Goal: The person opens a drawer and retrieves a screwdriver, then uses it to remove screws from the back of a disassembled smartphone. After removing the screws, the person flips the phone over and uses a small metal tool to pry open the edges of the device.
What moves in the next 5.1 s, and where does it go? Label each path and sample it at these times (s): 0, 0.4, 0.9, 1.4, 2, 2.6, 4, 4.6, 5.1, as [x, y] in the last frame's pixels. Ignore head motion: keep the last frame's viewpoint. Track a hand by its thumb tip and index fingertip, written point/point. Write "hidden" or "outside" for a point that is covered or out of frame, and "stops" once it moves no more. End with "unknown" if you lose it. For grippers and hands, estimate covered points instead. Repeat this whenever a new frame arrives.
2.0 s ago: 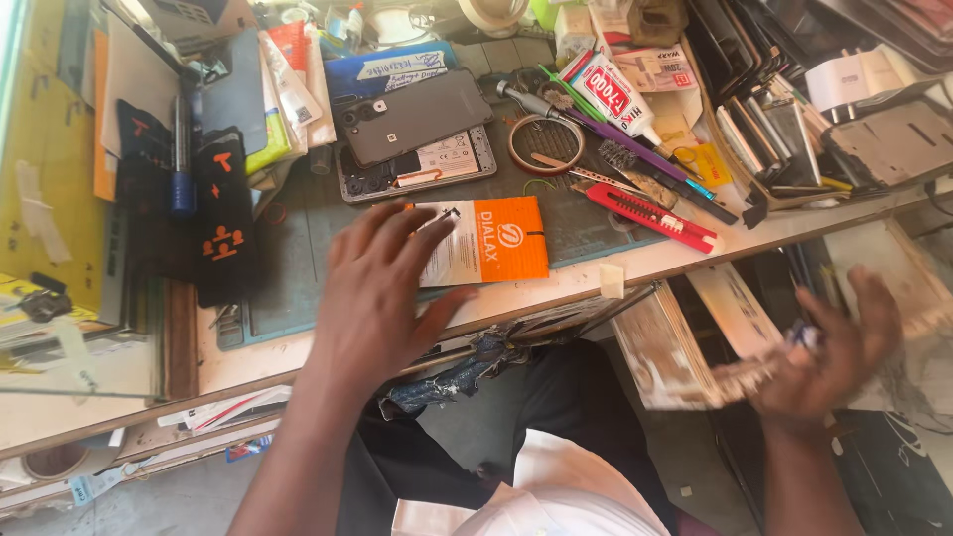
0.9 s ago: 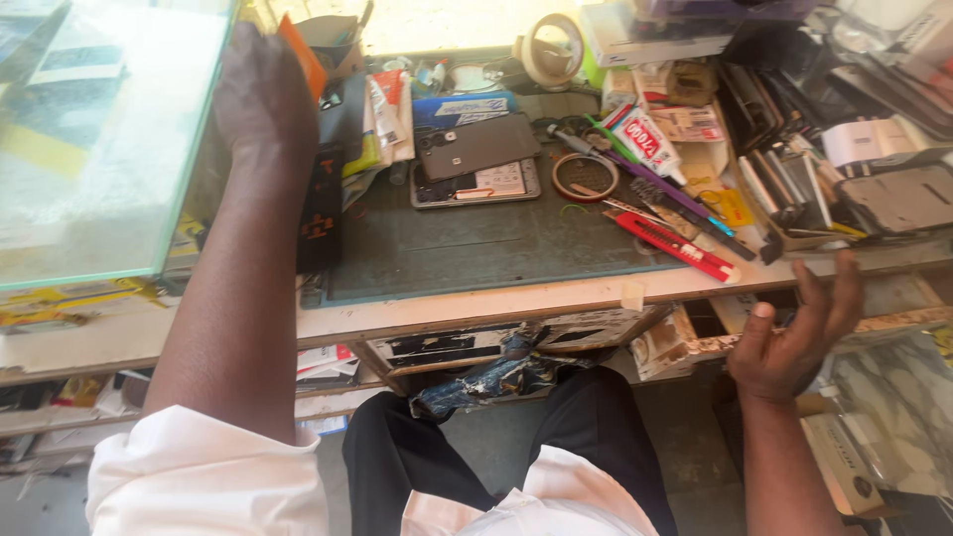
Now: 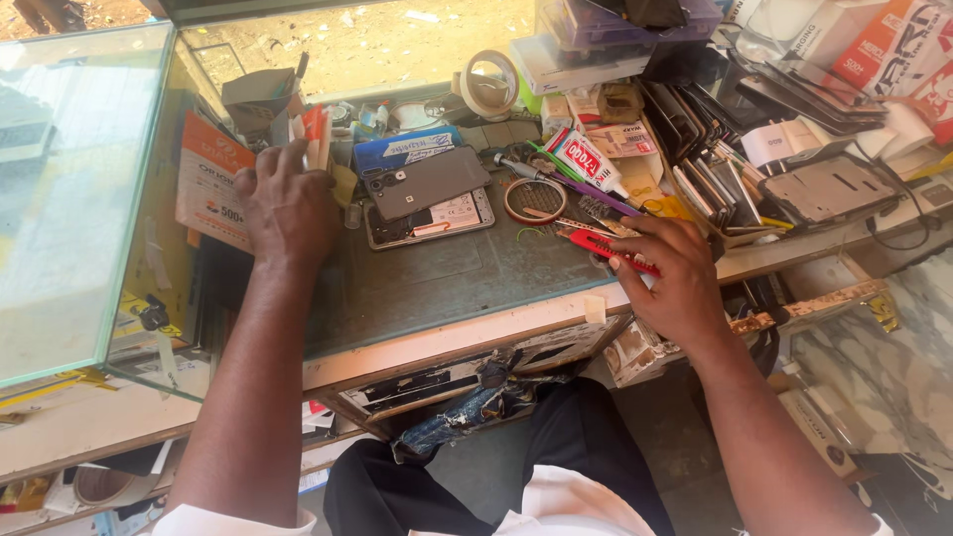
stack of white, orange and green packets: [305, 141] [254, 128] [260, 135] [261, 154] [254, 154] [260, 161] stops
left hand: [332, 182]/[332, 180] [257, 151]/[251, 134] [276, 159]/[243, 93] [305, 181]/[229, 110] [319, 188]/[320, 161] [351, 211]/[341, 191] [423, 141]/[413, 141] [396, 127]/[390, 129] [395, 153]/[382, 144]
right hand: [617, 262]/[618, 245] [596, 260]/[596, 247] [597, 260]/[599, 251] [600, 263]/[598, 252] [599, 262]/[600, 253] [601, 267]/[602, 256] [830, 1]/outside [760, 70]/[778, 52] [724, 62]/[743, 40]

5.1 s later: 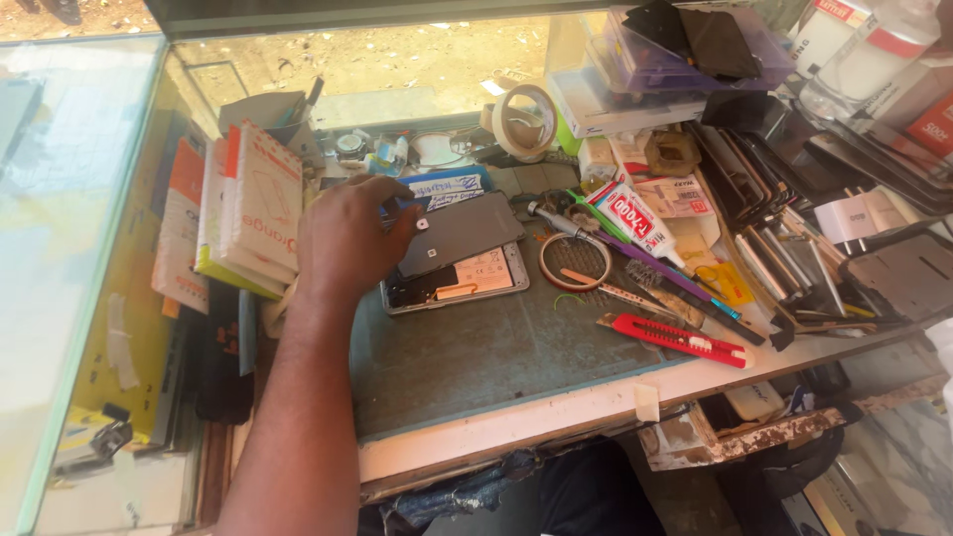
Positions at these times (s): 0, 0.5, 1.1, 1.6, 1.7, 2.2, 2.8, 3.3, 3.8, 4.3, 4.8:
grey phone back cover: [454, 232] [458, 233] [447, 226] [436, 204] stops
opened smartphone with exposed battery: [456, 277] [456, 277] [456, 277] [456, 277] [456, 277] [456, 277] [462, 350] stops
grey precision screwdriver: [560, 223] [560, 223] [560, 223] [560, 223] [560, 223] [560, 223] [560, 223] [560, 223] [560, 223] [556, 222] [541, 176]
left hand: [417, 208]/[402, 196] [431, 269]/[416, 209] [418, 186]/[411, 184] [360, 153]/[355, 151] [360, 155]/[355, 154] [371, 167]/[364, 166] [384, 177]/[379, 180] [446, 255]/[434, 243] [439, 245]/[428, 235] [448, 281]/[435, 266] [426, 252]/[404, 244]
right hand: [798, 127]/[821, 103] [746, 129]/[759, 77] [488, 257]/[435, 175] [454, 243]/[420, 162] [468, 273]/[447, 222] [493, 302]/[455, 246] [500, 382]/[472, 317] [661, 343]/[662, 308] [661, 264]/[652, 251] [553, 244]/[556, 220] [536, 196]/[543, 170]

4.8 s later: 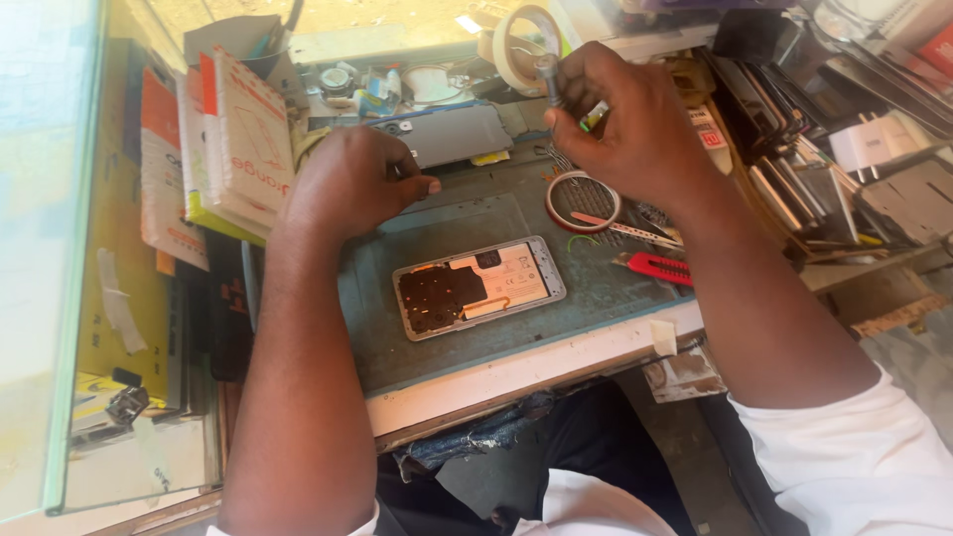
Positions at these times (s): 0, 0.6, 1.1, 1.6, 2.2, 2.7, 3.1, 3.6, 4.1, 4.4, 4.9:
opened smartphone with exposed battery: [479, 287] [481, 287] [500, 284] [513, 279] [516, 277] [508, 265] stops
grey precision screwdriver: [554, 97] [481, 209] [506, 155] [518, 142] [528, 124] [526, 126] [502, 159] [479, 190] [485, 197] [476, 202] [479, 195]
left hand: [432, 187]/[406, 180] [417, 284]/[385, 273] [433, 294]/[408, 280] [454, 285]/[420, 256] [507, 326]/[485, 231] [502, 308]/[477, 229] [429, 232]/[415, 218] [420, 263]/[397, 252] [418, 256]/[392, 243] [419, 257]/[393, 240] unknown
right hand: [550, 118]/[558, 89] [478, 235]/[450, 154] [490, 171]/[492, 80] [504, 158]/[509, 70] [513, 140]/[524, 55] [510, 143]/[520, 56] [486, 184]/[492, 102] [473, 215]/[458, 146] [472, 226]/[467, 171] [474, 222]/[441, 177] [507, 199]/[451, 165]

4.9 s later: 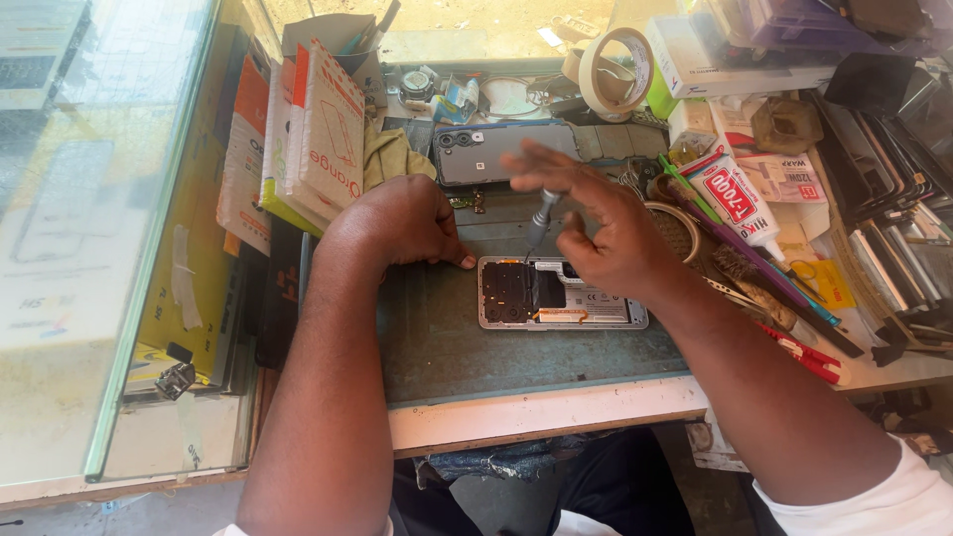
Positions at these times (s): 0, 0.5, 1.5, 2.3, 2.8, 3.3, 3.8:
grey precision screwdriver: [541, 220] [542, 218] [544, 218] [540, 217] [545, 207] [562, 183] [575, 173]
right hand: [568, 228]/[517, 186] [568, 227]/[515, 183] [572, 221]/[522, 183] [532, 236]/[519, 175] [542, 234]/[528, 150] [549, 205]/[564, 113] [557, 192]/[578, 104]

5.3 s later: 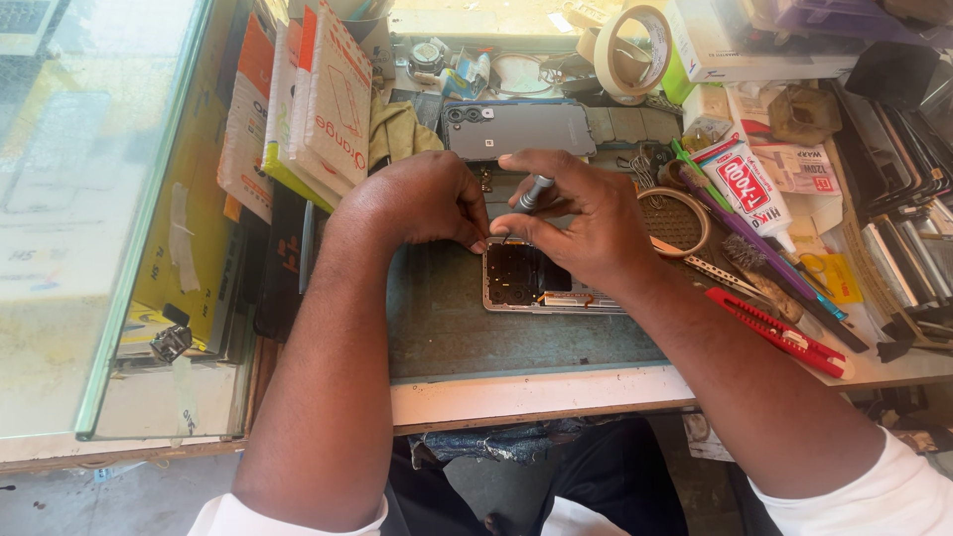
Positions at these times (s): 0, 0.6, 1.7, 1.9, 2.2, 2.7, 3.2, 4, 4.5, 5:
grey precision screwdriver: [529, 201] [527, 196] [525, 203] [525, 205] [531, 196] [531, 203] [547, 183] [595, 140] [520, 202] [516, 203]
left hand: [475, 253]/[481, 233] [472, 251]/[472, 231] [475, 260]/[483, 237] [475, 260]/[483, 237] [474, 259]/[481, 237] [474, 251]/[480, 230] [486, 254]/[502, 222] [519, 189]/[515, 183] [471, 252]/[481, 230] [475, 257]/[481, 233]
right hand: [500, 225]/[504, 160] [521, 214]/[502, 151] [552, 218]/[497, 160] [560, 218]/[496, 155] [528, 218]/[507, 151] [545, 224]/[516, 147] [535, 206]/[544, 107] [568, 157]/[621, 78] [507, 226]/[510, 147] [495, 230]/[502, 163]

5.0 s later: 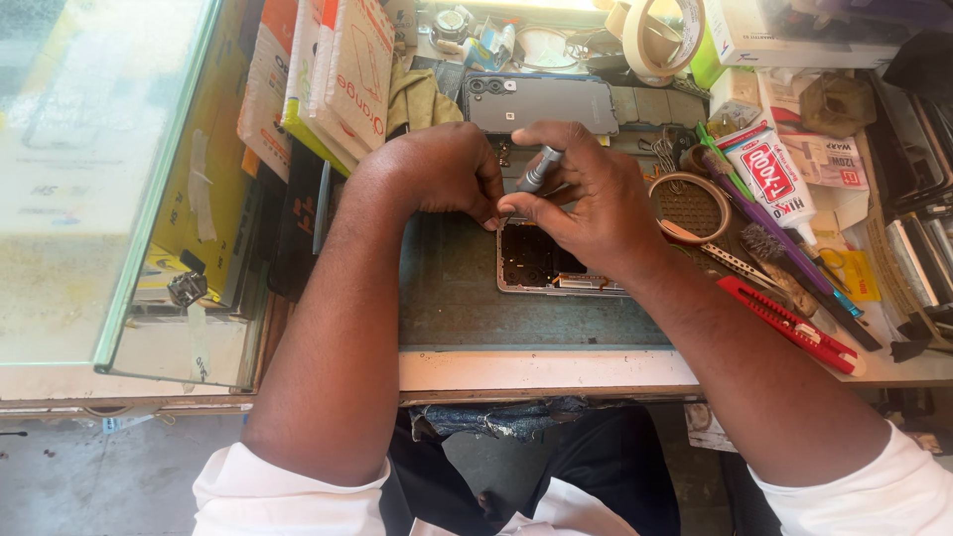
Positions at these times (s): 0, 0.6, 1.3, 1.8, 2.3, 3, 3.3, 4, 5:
grey precision screwdriver: [533, 177] [525, 183] [529, 176] [529, 177] [529, 180] [529, 179] [535, 175] [586, 132] [564, 198]
left hand: [487, 232]/[495, 209] [486, 231]/[494, 212] [486, 232]/[494, 212] [484, 232]/[495, 211] [485, 230]/[495, 211] [484, 229]/[492, 211] [484, 230]/[491, 211] [516, 196]/[513, 181] [503, 233]/[499, 211]
right hand: [509, 204]/[522, 135] [556, 196]/[505, 140] [569, 186]/[508, 121] [570, 189]/[513, 124] [564, 188]/[505, 129] [559, 185]/[512, 129] [521, 191]/[516, 115] [571, 142]/[600, 60] [546, 215]/[538, 152]

